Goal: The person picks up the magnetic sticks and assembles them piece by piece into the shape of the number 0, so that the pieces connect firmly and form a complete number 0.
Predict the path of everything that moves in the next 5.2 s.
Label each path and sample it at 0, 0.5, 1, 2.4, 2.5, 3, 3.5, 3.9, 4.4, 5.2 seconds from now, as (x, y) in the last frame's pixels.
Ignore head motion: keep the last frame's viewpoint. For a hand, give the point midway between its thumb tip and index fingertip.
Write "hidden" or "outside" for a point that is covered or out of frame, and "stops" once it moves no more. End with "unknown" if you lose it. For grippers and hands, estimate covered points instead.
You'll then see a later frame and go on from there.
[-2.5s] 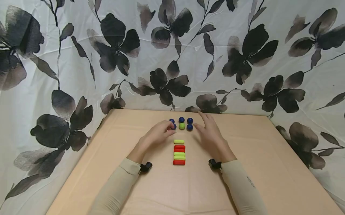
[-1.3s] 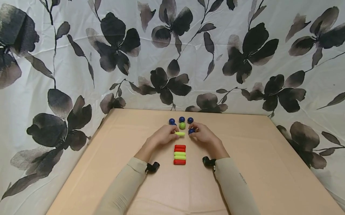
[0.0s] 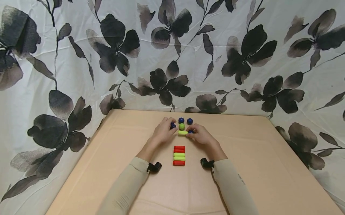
red magnetic stick: (180, 148) (180, 148) (180, 148) (180, 148) (180, 148) (180, 148) (180, 148) (179, 145) (181, 143) (188, 135)
right hand: (185, 134) (185, 134) (185, 134) (188, 126) (188, 125) (183, 139) (179, 148) (179, 146) (182, 146) (183, 134)

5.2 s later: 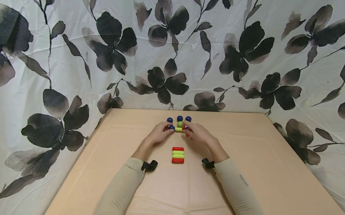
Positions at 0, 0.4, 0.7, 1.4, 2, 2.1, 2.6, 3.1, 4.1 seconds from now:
left hand: (172, 128) (172, 128) (172, 128) (172, 128) (172, 129) (172, 128) (172, 128) (173, 127) (180, 146)
right hand: (182, 132) (183, 131) (186, 129) (185, 138) (184, 137) (185, 136) (186, 128) stops

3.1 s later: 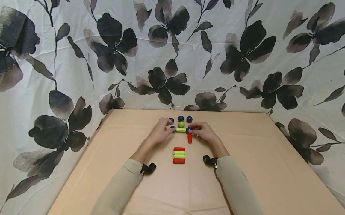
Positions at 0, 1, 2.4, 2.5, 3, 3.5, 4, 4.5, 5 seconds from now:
red magnetic stick: (179, 149) (181, 146) (172, 136) stops
left hand: (173, 127) (180, 146) (173, 134) (173, 133) (175, 135) (176, 137) (175, 138) (172, 126) (172, 127)
right hand: (188, 129) (188, 128) (188, 128) (188, 128) (188, 129) (188, 128) (188, 128) (187, 128) (184, 122)

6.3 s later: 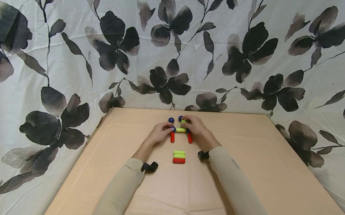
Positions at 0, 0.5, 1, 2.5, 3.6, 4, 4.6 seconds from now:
green magnetic ball: (183, 122) (192, 125) (195, 139) (191, 143) stops
blue magnetic ball: (171, 120) (171, 120) (171, 120) (171, 120) (171, 120) (171, 120) (163, 121)
left hand: (172, 127) (172, 128) (172, 127) (173, 127) (170, 123) (172, 118) (164, 121)
right hand: (180, 122) (188, 125) (192, 142) (187, 144) (185, 129) stops

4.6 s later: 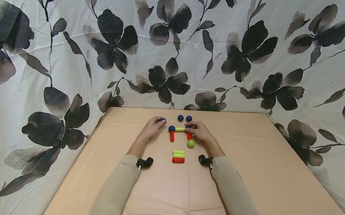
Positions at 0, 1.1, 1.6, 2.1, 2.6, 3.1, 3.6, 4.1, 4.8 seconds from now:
blue magnetic ball: (162, 121) (167, 137) (169, 142) stops
left hand: (163, 120) (167, 135) (172, 142) (174, 145) (174, 144) (174, 141) (171, 125) stops
right hand: (184, 127) (184, 128) (184, 128) (184, 128) (184, 127) (184, 128) (184, 128) (185, 126) (180, 134)

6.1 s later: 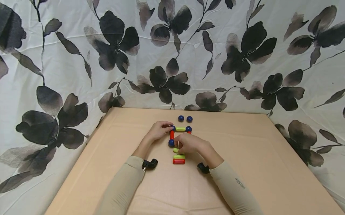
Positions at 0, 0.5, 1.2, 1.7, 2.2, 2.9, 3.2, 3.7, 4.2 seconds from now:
yellow-green magnetic stick: (177, 150) (180, 141) (189, 141) (192, 150) stops
right hand: (176, 152) (177, 141) (186, 143) (189, 154) (190, 156) (191, 152) (191, 147) (189, 134) (188, 136)

